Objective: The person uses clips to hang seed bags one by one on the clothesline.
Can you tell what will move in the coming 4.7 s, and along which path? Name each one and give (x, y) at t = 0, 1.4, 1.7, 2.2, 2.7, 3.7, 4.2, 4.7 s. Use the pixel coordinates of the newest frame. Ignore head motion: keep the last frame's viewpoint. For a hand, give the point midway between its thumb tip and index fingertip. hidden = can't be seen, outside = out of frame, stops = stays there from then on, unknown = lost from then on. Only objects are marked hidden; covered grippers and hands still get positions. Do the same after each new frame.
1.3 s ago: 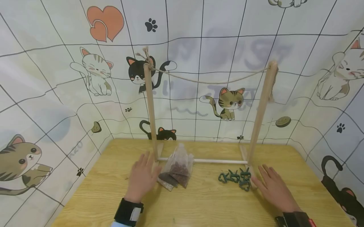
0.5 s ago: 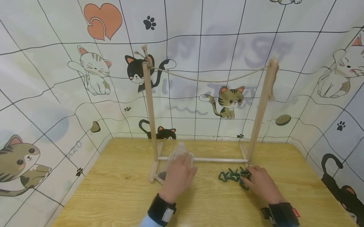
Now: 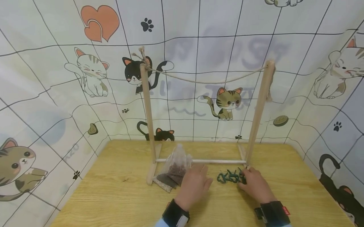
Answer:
green plastic clip: hidden (220, 166) (214, 171) (209, 170) (210, 173) (217, 171) stops
left hand: (212, 173) (215, 169) (220, 172) (216, 172) (214, 174) (183, 152) (186, 155) (185, 156)
right hand: (242, 180) (221, 167) (217, 169) (220, 168) (217, 172) (224, 171) stops

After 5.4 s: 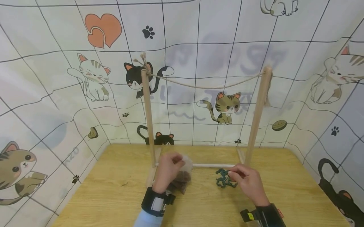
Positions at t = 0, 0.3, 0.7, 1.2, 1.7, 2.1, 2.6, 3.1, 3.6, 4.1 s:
green plastic clip: (222, 173) (228, 170) (241, 153) (252, 125) (263, 95) (264, 78) (259, 75) (256, 80) stops
mesh bag of reddish seeds: (184, 171) (190, 171) (204, 160) (220, 141) (233, 125) (240, 115) (241, 106) (246, 102) stops
left hand: (187, 160) (193, 159) (208, 148) (223, 127) (237, 110) (243, 98) (245, 90) (250, 84) (249, 85) (235, 95)
right hand: (231, 172) (237, 169) (252, 154) (264, 125) (276, 92) (278, 73) (271, 67) (265, 71) (261, 79) (260, 80)

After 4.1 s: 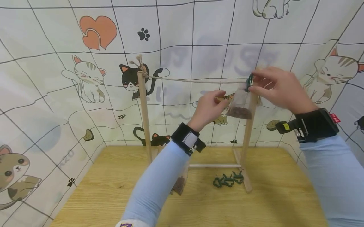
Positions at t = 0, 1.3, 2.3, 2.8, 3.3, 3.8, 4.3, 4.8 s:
green plastic clip: (237, 178) (237, 178) (237, 178) (237, 178) (237, 175) (238, 177) (234, 171) (219, 165)
left hand: (230, 96) (187, 138) (190, 160) (208, 171) (214, 177) (213, 177) (208, 172) (207, 169)
right hand: (254, 81) (239, 148) (236, 164) (240, 171) (240, 176) (240, 179) (237, 173) (222, 169)

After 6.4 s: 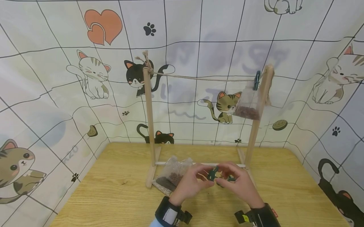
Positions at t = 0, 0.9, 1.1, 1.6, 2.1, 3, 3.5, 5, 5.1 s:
green plastic clip: (213, 173) (220, 178) (220, 178) (220, 178) (219, 180) (223, 176) (230, 163) (248, 103) (248, 99)
mesh bag of brown seeds: (179, 173) (187, 176) (187, 176) (186, 178) (184, 179) (187, 183) (198, 176) (220, 124) (220, 119)
left hand: (217, 175) (194, 160) (193, 162) (191, 164) (191, 165) (193, 171) (204, 165) (223, 107) (224, 101)
right hand: (220, 173) (225, 174) (226, 174) (226, 175) (225, 175) (230, 173) (241, 163) (259, 103) (260, 99)

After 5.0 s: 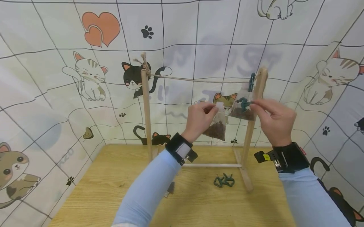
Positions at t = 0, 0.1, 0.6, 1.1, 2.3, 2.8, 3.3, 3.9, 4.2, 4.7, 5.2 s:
green plastic clip: (243, 103) (244, 100) (242, 81) (238, 80) (232, 83) (231, 88) stops
mesh bag of brown seeds: (217, 125) (217, 120) (218, 113) (219, 111) (223, 107) (223, 111) stops
left hand: (220, 108) (221, 102) (222, 95) (223, 93) (227, 88) (226, 94) (220, 102) (197, 116) (189, 126) (186, 143) (184, 154)
right hand: (254, 104) (255, 100) (253, 77) (245, 72) (233, 81) (233, 85) (250, 82) (252, 116) (248, 130) (242, 146) (240, 157)

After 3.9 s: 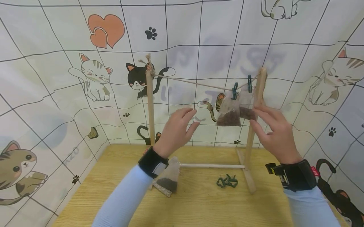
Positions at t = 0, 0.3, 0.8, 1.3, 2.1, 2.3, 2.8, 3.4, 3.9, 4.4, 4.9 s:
green plastic clip: (231, 181) (231, 181) (231, 181) (231, 181) (231, 181) (231, 181) (230, 180) (230, 180) (232, 173) (212, 167) (207, 170)
left hand: (199, 117) (191, 126) (189, 143) (187, 154) (190, 161) (197, 165) (214, 177) (215, 180) (213, 177) (209, 169) (210, 170)
right hand: (255, 117) (251, 130) (245, 146) (244, 158) (243, 166) (240, 168) (236, 182) (236, 187) (235, 180) (218, 175) (213, 177)

